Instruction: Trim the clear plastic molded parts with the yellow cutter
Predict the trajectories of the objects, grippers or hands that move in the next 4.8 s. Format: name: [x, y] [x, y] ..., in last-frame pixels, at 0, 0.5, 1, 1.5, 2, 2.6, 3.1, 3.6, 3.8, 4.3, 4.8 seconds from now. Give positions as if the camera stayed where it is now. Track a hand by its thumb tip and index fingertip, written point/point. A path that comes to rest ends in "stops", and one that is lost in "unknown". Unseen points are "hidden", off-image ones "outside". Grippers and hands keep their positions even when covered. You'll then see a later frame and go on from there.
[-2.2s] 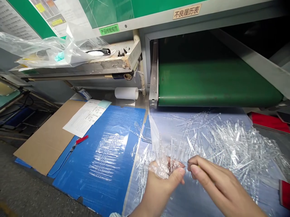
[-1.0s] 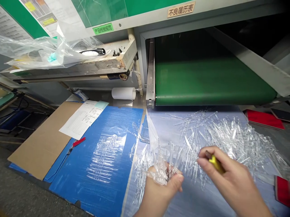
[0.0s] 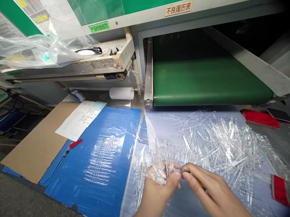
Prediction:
yellow and black cutter: [194, 178] [198, 178] [213, 166] [224, 156] [245, 160] [211, 183] [209, 180] [200, 184] [200, 185] [200, 183] [196, 182]
bunch of clear plastic parts: [161, 166] [163, 170] [172, 185] [163, 165] [164, 164] [173, 164] [172, 167] [164, 173] [164, 175] [165, 177] [163, 178]
clear plastic molded part: hidden hidden hidden hidden [221, 142] [191, 186] [191, 189] [179, 174] [179, 175] [179, 167] [178, 165]
left hand: [182, 170]/[178, 168] [182, 172]/[179, 175] [187, 183]/[181, 185] [180, 173]/[177, 171] [182, 173]/[176, 165] [195, 178]/[193, 182] [198, 182]/[195, 180] [186, 176]/[181, 175] [186, 177]/[183, 185] [183, 176]/[180, 181] [182, 176]/[179, 176]
right hand: [184, 175]/[186, 188] [184, 173]/[184, 182] [210, 154]/[207, 161] [205, 152]/[206, 150] [228, 142]/[220, 145] [194, 154]/[192, 164] [193, 157]/[192, 169] [191, 184]/[190, 193] [190, 181]/[191, 192] [191, 180]/[188, 187] [191, 183]/[192, 197]

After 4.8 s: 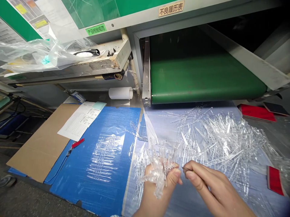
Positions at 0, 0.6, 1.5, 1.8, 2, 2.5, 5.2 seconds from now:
yellow and black cutter: [191, 172] [190, 173] [194, 173] [198, 168] [201, 165] [239, 181] hidden
bunch of clear plastic parts: [160, 170] [161, 172] [162, 173] [162, 170] [162, 169] [166, 159] [159, 156]
left hand: [178, 167]/[176, 168] [179, 169]/[178, 175] [181, 168]/[177, 175] unknown
right hand: [186, 174]/[188, 187] [185, 175]/[188, 188] [185, 173]/[186, 184] [218, 149]/[213, 157] [197, 165]/[199, 174] [218, 175]/[226, 187] unknown

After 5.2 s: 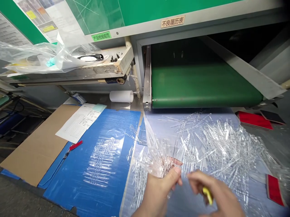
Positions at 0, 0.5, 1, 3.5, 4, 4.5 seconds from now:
yellow and black cutter: hidden [197, 180] [198, 180] [203, 66] [211, 101] [235, 205]
bunch of clear plastic parts: [159, 162] [160, 167] [160, 168] hidden hidden [161, 165]
left hand: [180, 164]/[178, 165] [180, 171]/[178, 180] [180, 171]/[178, 181] unknown

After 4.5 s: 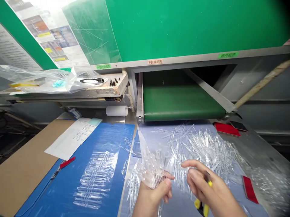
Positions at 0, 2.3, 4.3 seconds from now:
yellow and black cutter: [204, 194] hidden [202, 145]
bunch of clear plastic parts: [152, 170] [159, 186] [134, 157]
left hand: [172, 177]/[172, 179] [180, 196]/[175, 202] [151, 166]/[151, 173]
right hand: [186, 171]/[182, 174] [200, 167]/[199, 170] [181, 144]/[187, 150]

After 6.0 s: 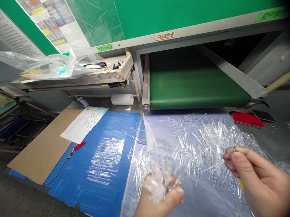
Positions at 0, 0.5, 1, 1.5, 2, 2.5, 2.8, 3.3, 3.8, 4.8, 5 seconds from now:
yellow and black cutter: hidden [208, 177] [201, 168] [194, 136] [194, 132] [193, 172] [192, 176] [189, 171] [187, 182] [199, 182] [215, 186]
bunch of clear plastic parts: [161, 180] [165, 174] [170, 169] [156, 162] [153, 159] [160, 164] [159, 170] [157, 171] [158, 174] [169, 176] [167, 169]
clear plastic molded part: hidden hidden hidden hidden [185, 138] [180, 170] [178, 188] [171, 173] [171, 168] [181, 178] [193, 192]
left hand: [184, 190]/[173, 183] [190, 187]/[180, 184] [184, 181]/[186, 186] [167, 171]/[168, 168] [162, 159]/[163, 162] [181, 175]/[177, 177] [181, 177]/[176, 181] [178, 176]/[173, 173] [176, 178]/[170, 173] [190, 189]/[186, 192] [187, 178]/[183, 180]

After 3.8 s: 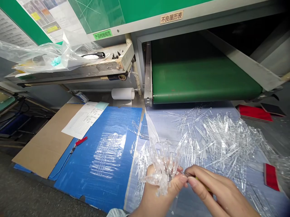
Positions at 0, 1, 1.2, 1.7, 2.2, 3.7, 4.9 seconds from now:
yellow and black cutter: [194, 178] [206, 178] [223, 182] [243, 168] [281, 140] [204, 179] [222, 149]
bunch of clear plastic parts: [163, 170] [175, 172] [172, 165] [172, 164] [165, 158] [168, 166] [167, 167]
clear plastic molded part: [177, 164] [187, 175] [199, 189] hidden hidden hidden hidden
left hand: [183, 175]/[176, 169] [199, 188]/[193, 188] [193, 174]/[189, 176] [190, 176]/[185, 178] [184, 168]/[178, 173] [187, 172]/[183, 171] [188, 178]/[184, 184]
right hand: [188, 180]/[187, 189] [189, 174]/[194, 180] [202, 166]/[209, 181] [231, 162]/[230, 165] [225, 140]/[227, 139] [194, 178]/[193, 188] [214, 156]/[211, 158]

